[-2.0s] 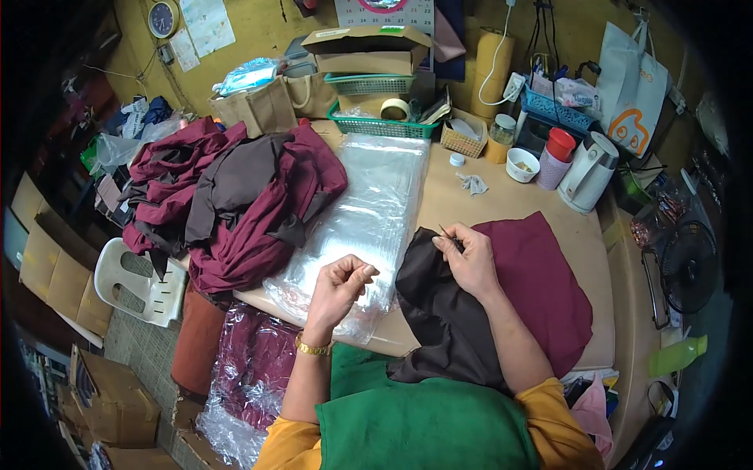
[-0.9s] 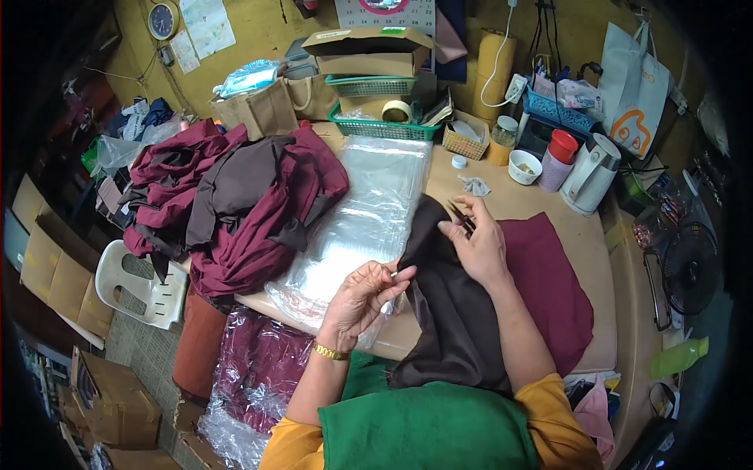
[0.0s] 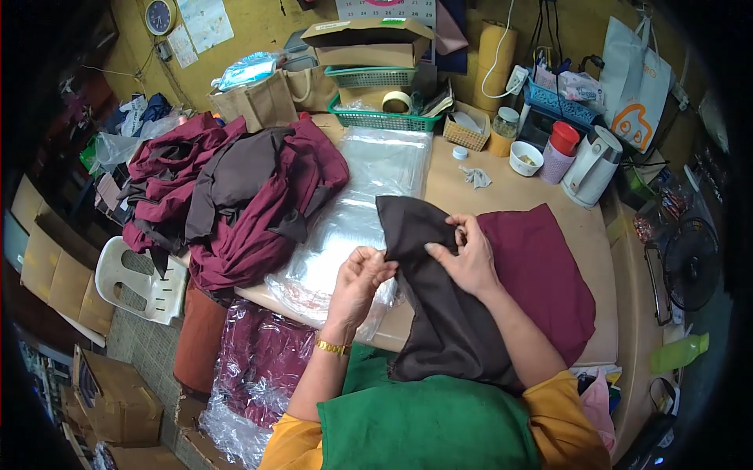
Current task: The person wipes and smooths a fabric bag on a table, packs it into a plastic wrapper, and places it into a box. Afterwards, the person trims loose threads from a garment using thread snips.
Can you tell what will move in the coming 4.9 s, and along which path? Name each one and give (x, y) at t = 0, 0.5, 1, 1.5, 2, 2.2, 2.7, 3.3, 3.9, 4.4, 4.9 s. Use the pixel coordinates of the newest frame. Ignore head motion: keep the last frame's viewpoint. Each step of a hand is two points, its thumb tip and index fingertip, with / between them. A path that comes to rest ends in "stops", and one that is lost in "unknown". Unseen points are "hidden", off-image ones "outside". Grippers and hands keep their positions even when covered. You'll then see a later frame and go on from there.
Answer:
black thread snips: (459, 236) (477, 210) (479, 212) (476, 213) (454, 220) (423, 255) (406, 256) (447, 232) (440, 238) (414, 260) (406, 258)
left hand: (385, 259)/(388, 257) (371, 232)/(376, 238) (387, 256)/(381, 277) (411, 256)/(401, 263) (388, 259)/(389, 273) (387, 257)/(390, 273) (388, 257)/(389, 273) (387, 253)/(384, 270) (399, 259)/(399, 269) (394, 258)/(394, 265) (392, 256)/(389, 263)
right hand: (435, 244)/(449, 231) (472, 206)/(477, 206) (473, 206)/(476, 209) (470, 209)/(475, 211) (446, 227)/(448, 216) (421, 262)/(422, 244) (409, 262)/(413, 247) (437, 229)/(447, 227) (427, 242)/(434, 232) (413, 266)/(419, 254) (406, 265)/(413, 253)

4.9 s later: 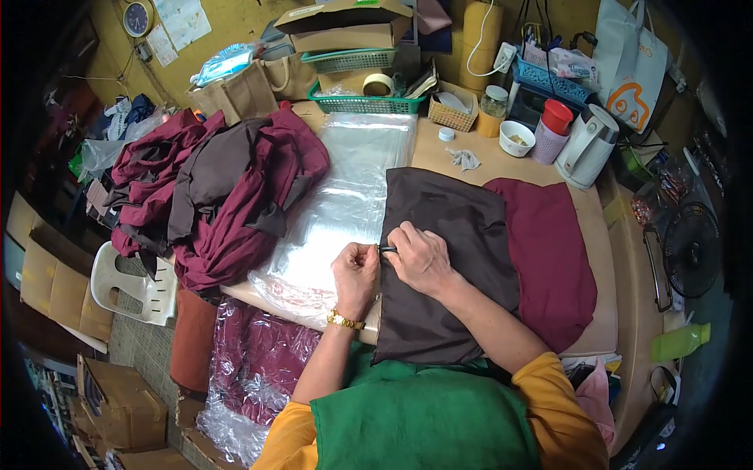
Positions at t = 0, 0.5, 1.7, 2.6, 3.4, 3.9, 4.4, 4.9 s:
brown and maroon fabric garment: (485, 258) (482, 262) (492, 245) (490, 249) (486, 247) stops
black thread snips: (388, 249) (380, 247) (424, 227) (429, 259) (404, 273) (396, 279) (434, 243) (436, 250)
left hand: (374, 247)/(372, 254) (372, 246)/(369, 255) (405, 259)/(394, 247) (391, 273)/(388, 282) (371, 267)/(380, 279) (381, 273)/(384, 282) (377, 298)/(376, 296) (365, 280)/(369, 288)
right hand: (389, 255)/(395, 243) (387, 252)/(391, 245) (402, 225)/(411, 219) (415, 259)/(426, 252) (407, 281)/(411, 263) (404, 280)/(415, 281) (422, 246)/(434, 236) (421, 249)/(433, 236)

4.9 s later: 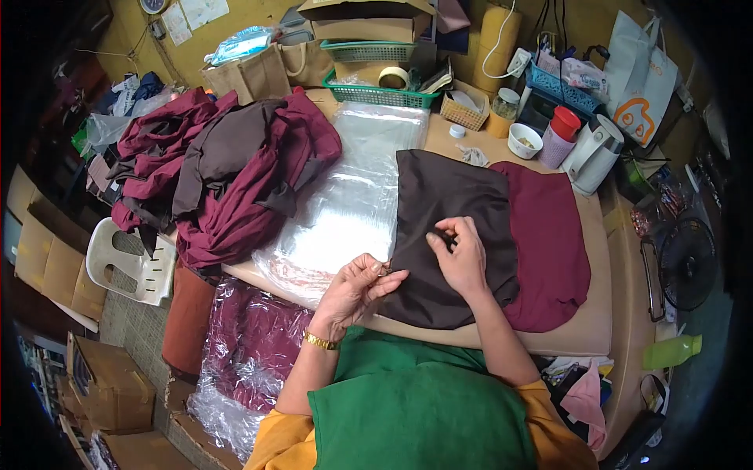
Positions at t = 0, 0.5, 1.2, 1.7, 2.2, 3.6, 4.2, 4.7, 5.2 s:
black thread snips: (446, 239) (402, 266) (439, 250) (447, 253) (419, 262) (395, 270) (434, 246) (448, 243) (406, 273)
left hand: (375, 262)/(379, 271) (381, 265)/(382, 272) (384, 276)/(383, 272) (381, 262)/(381, 269) (376, 262)/(378, 270) (379, 270)/(373, 278) (338, 264)/(346, 281) (386, 276)/(384, 282) (374, 271)/(374, 280)
right hand: (432, 236)/(444, 225) (407, 276)/(412, 259) (432, 252)/(439, 245) (431, 252)/(441, 243) (410, 269)/(420, 252) (400, 279)/(402, 268) (420, 249)/(432, 235) (434, 244)/(442, 239) (407, 282)/(412, 267)

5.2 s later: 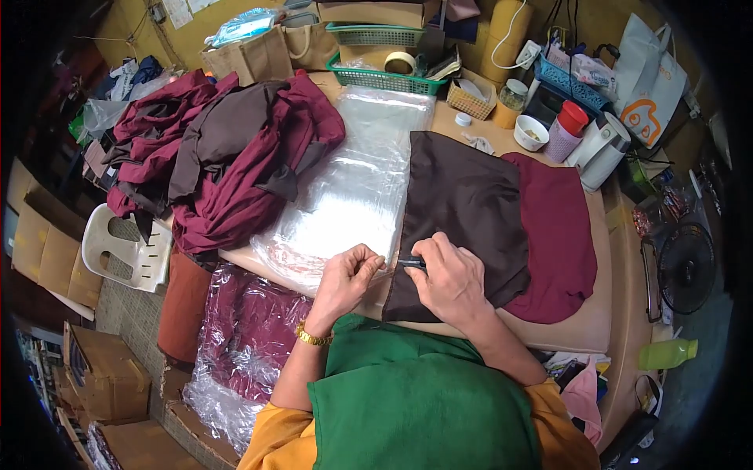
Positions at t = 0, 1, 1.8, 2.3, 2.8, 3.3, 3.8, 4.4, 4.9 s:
black thread snips: (412, 262) (423, 252) (408, 241) (404, 237) (408, 243) (409, 247) (461, 226) (455, 223) (454, 221)
left hand: (378, 259)/(377, 268) (344, 235)/(352, 263) (360, 247)/(364, 275) (355, 249)/(360, 278) (353, 248)/(359, 279) (359, 256)/(362, 287) (336, 267)/(330, 258) (395, 255)/(387, 268) (388, 247)/(382, 239)
right hand: (413, 271)/(419, 256) (421, 259)/(427, 243) (411, 247)/(419, 242) (417, 245)/(419, 244) (416, 252)/(415, 239) (413, 253)/(413, 241) (436, 224)/(447, 213) (446, 215)/(437, 225) (445, 214)/(435, 226)

